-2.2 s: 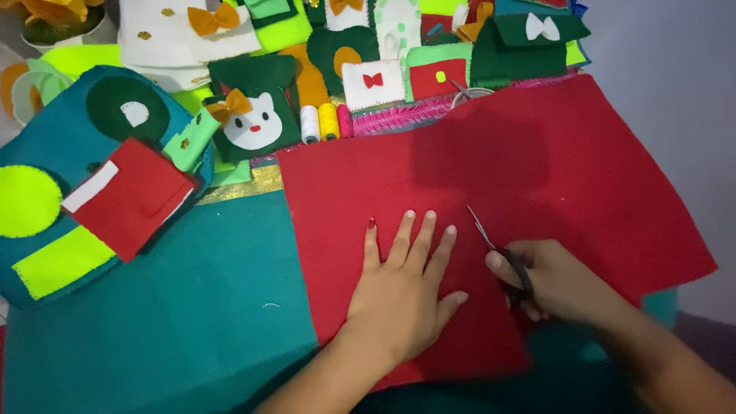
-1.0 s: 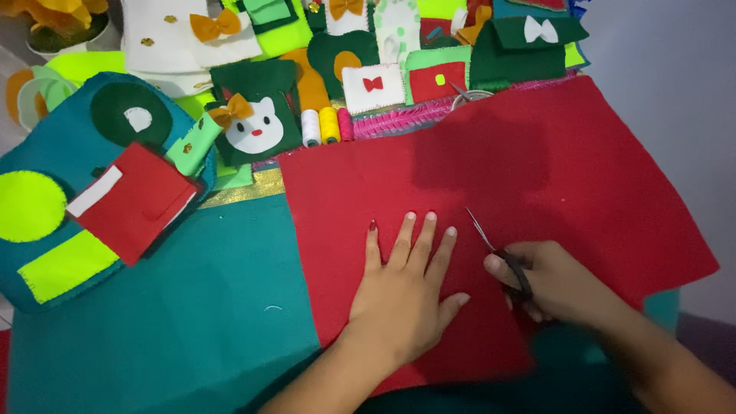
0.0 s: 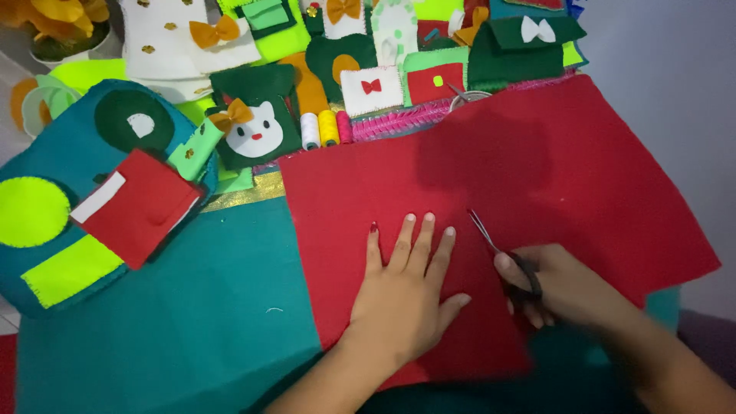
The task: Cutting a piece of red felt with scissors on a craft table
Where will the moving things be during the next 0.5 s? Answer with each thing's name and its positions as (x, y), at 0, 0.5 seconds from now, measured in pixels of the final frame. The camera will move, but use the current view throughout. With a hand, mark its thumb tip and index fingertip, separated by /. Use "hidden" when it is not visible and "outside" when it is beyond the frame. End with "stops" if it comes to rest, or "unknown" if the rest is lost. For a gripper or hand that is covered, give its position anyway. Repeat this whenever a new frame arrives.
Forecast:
black-handled scissors: (506, 259) (543, 315)
left hand: (468, 298)/(454, 230) (501, 397)/(538, 348)
right hand: (496, 257)/(512, 303) (542, 322)/(541, 350)

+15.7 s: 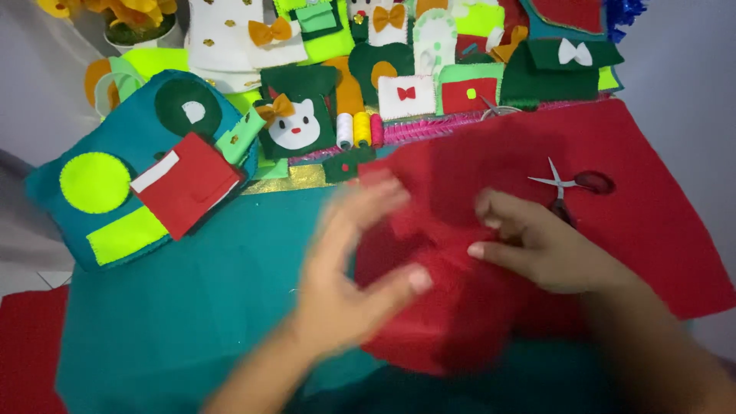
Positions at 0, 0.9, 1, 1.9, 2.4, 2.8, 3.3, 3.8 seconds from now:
black-handled scissors: (563, 185) (563, 185) (563, 185) (563, 185) (563, 185) (578, 197) (593, 193) (578, 191)
rectangular red felt piece: (435, 270) (361, 250) (361, 246) (379, 254) (376, 255) (363, 274) (370, 266) (370, 266)
left hand: (430, 286)/(404, 204) (259, 241)/(269, 194) (259, 249)/(266, 193) (285, 313)/(275, 236) (273, 318)/(267, 239) (263, 336)/(266, 256) (301, 219)/(306, 181) (321, 186)/(338, 148)
right hand: (471, 246)/(488, 238) (486, 223)/(507, 234) (478, 225)/(494, 229) (566, 172)/(566, 171) (571, 228)/(574, 187) (583, 221)/(605, 210) (599, 205)/(604, 191) (587, 217)/(592, 200)

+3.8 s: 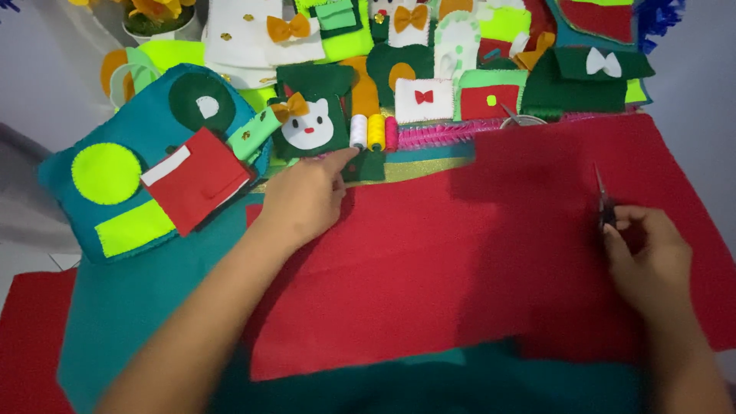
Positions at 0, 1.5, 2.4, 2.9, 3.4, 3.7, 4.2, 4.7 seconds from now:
black-handled scissors: (605, 205) (602, 202) (526, 140) (519, 154) (467, 230) (488, 226) (505, 236) (548, 298)
rectangular red felt piece: (379, 269) (379, 269) (381, 271) (358, 239) (350, 189) (344, 191) (357, 208) (349, 204)
left hand: (336, 185)/(356, 147) (330, 163)/(343, 122) (288, 287)/(281, 244) (224, 240)/(243, 182) (299, 67)/(333, 13) (450, 333)/(466, 338) (431, 275)/(471, 302) (433, 260)/(471, 285)
right hand: (609, 231)/(616, 214) (607, 227)/(616, 213) (508, 176)/(540, 141) (506, 196)/(535, 150) (458, 263)/(479, 231) (469, 265)/(485, 235) (480, 270)/(491, 243) (547, 315)/(513, 325)

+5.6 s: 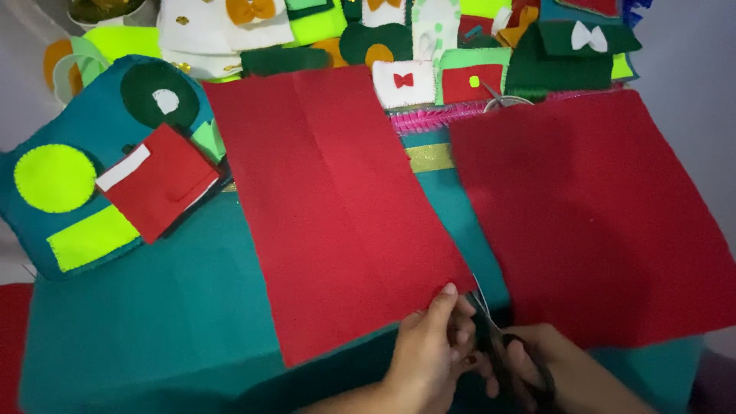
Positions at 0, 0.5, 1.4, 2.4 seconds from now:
black-handled scissors: (492, 328) (494, 325) (495, 326) (592, 287)
left hand: (449, 287)/(469, 315) (447, 290)/(468, 319) (457, 286)/(473, 316) (477, 298)/(454, 337)
right hand: (501, 334)/(488, 371) (500, 332)/(486, 372) (495, 337)/(490, 377) (562, 334)/(555, 284)

